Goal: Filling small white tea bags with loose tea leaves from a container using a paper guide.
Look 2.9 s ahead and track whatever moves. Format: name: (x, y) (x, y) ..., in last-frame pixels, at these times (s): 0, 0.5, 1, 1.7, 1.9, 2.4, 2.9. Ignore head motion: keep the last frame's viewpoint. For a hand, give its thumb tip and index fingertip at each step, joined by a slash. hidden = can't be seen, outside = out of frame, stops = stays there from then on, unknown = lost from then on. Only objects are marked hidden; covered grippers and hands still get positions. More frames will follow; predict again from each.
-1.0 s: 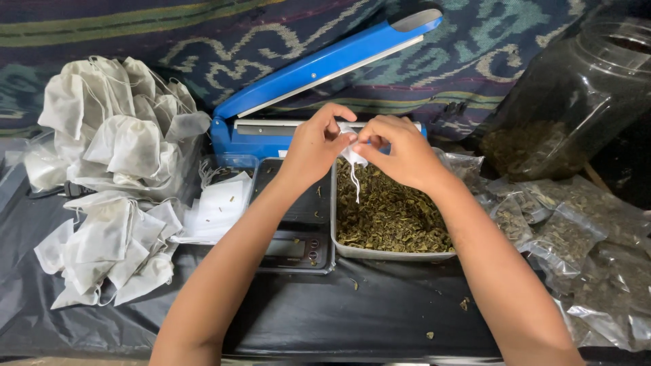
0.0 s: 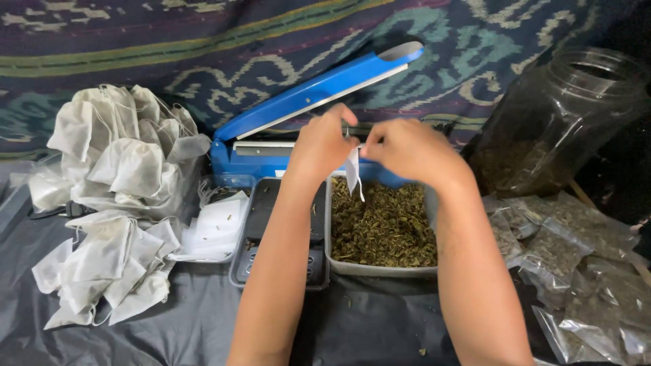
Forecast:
small white drawstring tea bag: (353, 169) (346, 174) (339, 186) (350, 185) (363, 183) (350, 191) (343, 186)
small rolled green paper guide: (346, 130) (355, 135) (354, 143) (355, 154) (354, 154) (353, 157) hidden
left hand: (354, 142)/(353, 126) (348, 144)/(364, 134) (355, 157)/(369, 137) (351, 164)/(365, 127) (350, 169)/(361, 134) (350, 165)/(369, 125) (340, 155)/(366, 120)
right hand: (364, 146)/(370, 153) (352, 152)/(358, 164) (342, 175)/(358, 174) (354, 170)/(355, 159) (358, 159)/(352, 157) (354, 165)/(362, 163) (355, 163)/(351, 153)

